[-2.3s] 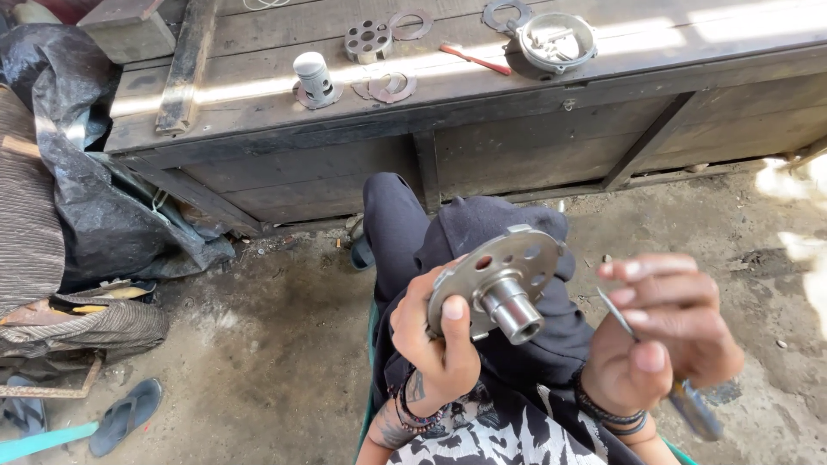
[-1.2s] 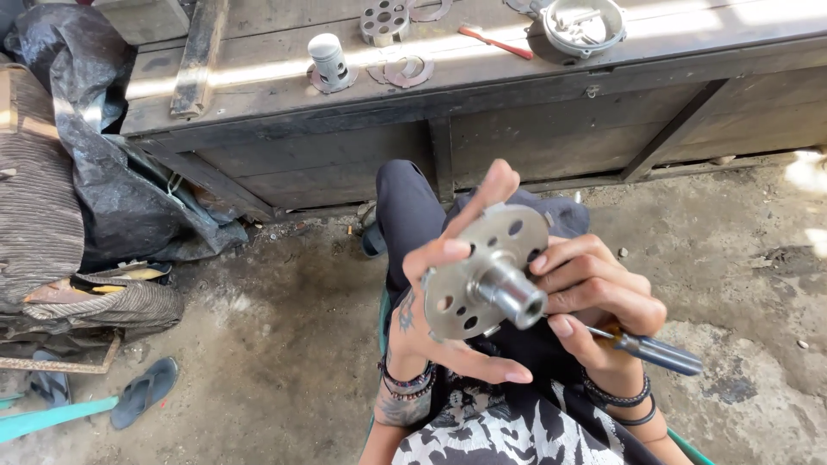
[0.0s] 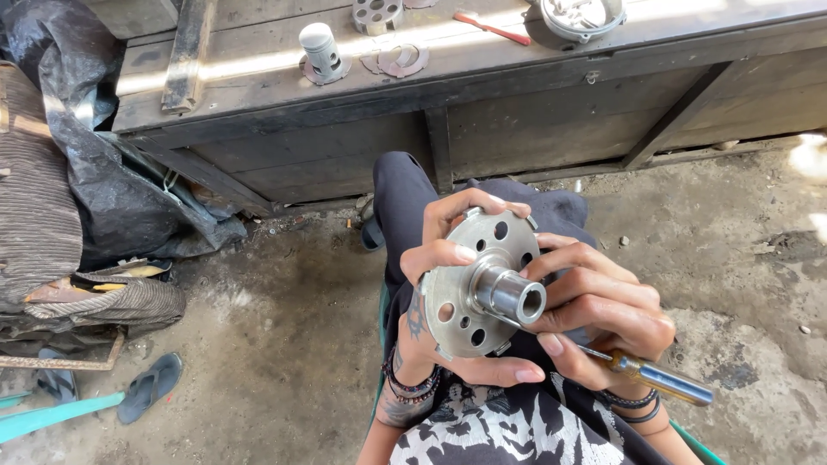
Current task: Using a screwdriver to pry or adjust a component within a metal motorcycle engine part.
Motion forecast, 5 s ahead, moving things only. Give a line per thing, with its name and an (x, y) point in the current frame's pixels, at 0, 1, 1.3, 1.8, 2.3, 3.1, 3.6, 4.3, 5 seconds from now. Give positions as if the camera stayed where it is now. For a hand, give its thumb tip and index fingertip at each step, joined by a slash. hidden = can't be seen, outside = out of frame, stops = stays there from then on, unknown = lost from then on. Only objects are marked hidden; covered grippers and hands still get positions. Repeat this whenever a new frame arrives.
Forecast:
left hand: (538, 373)/(467, 256) (538, 378)/(468, 262) (541, 378)/(471, 262) (538, 381)/(471, 259) (538, 377)/(471, 259) (536, 378)/(467, 258) (534, 378)/(465, 257) (546, 383)/(481, 265) (559, 391)/(485, 257)

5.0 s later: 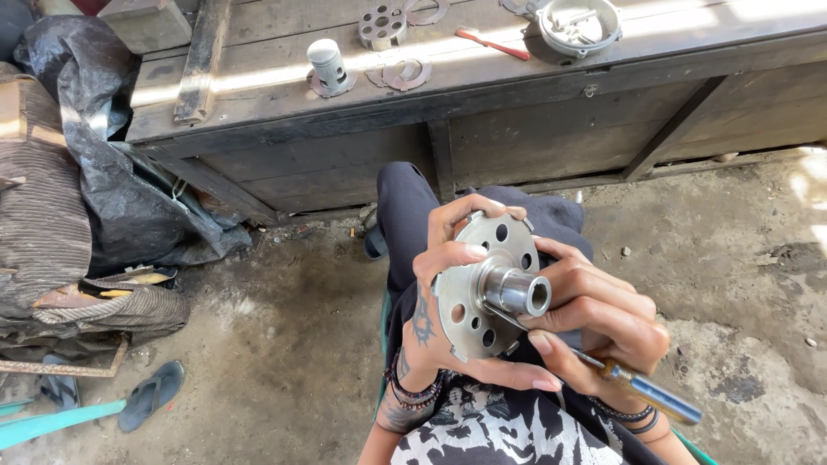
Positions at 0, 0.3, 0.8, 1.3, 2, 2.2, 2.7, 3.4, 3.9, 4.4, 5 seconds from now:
perforated metal clutch plate with shaft: (491, 284) (490, 284) (490, 286) (487, 287) (491, 317) (495, 315) (497, 310) (491, 311) (489, 309) (498, 306) (490, 297)
blue and yellow handled screwdriver: (596, 363) (605, 366) (599, 365) (600, 365) (621, 390) (660, 397) (681, 387) (666, 398) (670, 397) (675, 341) (649, 291)
left hand: (552, 385)/(480, 255) (550, 386)/(480, 253) (552, 386)/(476, 256) (547, 389)/(470, 256) (440, 304)/(472, 252) (453, 308)/(500, 235) (479, 326)/(467, 306) (489, 336)/(460, 304) (555, 422)/(442, 287) (483, 403)/(479, 198) (485, 373)/(492, 186)
right hand: (539, 336)/(533, 330) (543, 341)/(533, 332) (537, 337)/(536, 335) (539, 337)/(536, 334) (579, 392)/(563, 382) (598, 395)/(561, 373) (605, 376)/(563, 346) (592, 385)/(551, 351) (588, 382)/(543, 353) (587, 333)/(539, 307) (579, 315)/(539, 319)

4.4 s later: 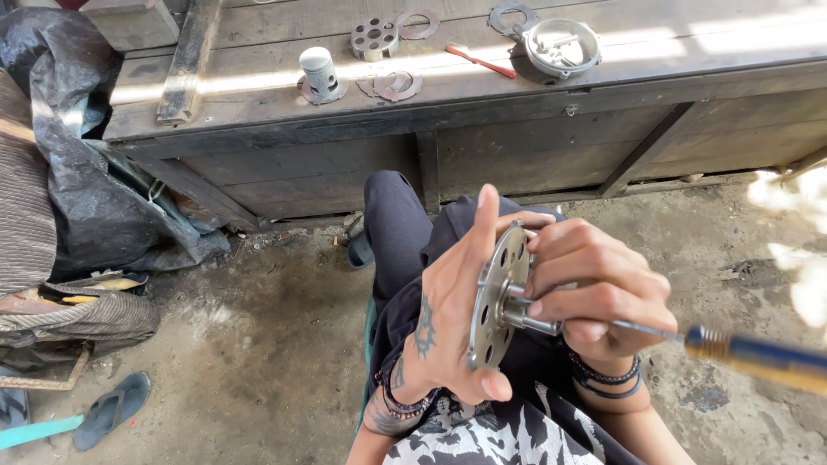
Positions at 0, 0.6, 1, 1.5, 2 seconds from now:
blue and yellow handled screwdriver: (665, 335) (642, 287) (614, 293) (655, 288) (639, 307)
left hand: (489, 392)/(483, 197) (492, 362)/(494, 186) (496, 348)/(501, 191) (499, 353)/(501, 194) (501, 356)/(502, 196)
right hand: (584, 328)/(536, 305) (579, 308)/(535, 316) (565, 310)/(534, 323) (585, 295)/(542, 300) (569, 311)/(533, 323)

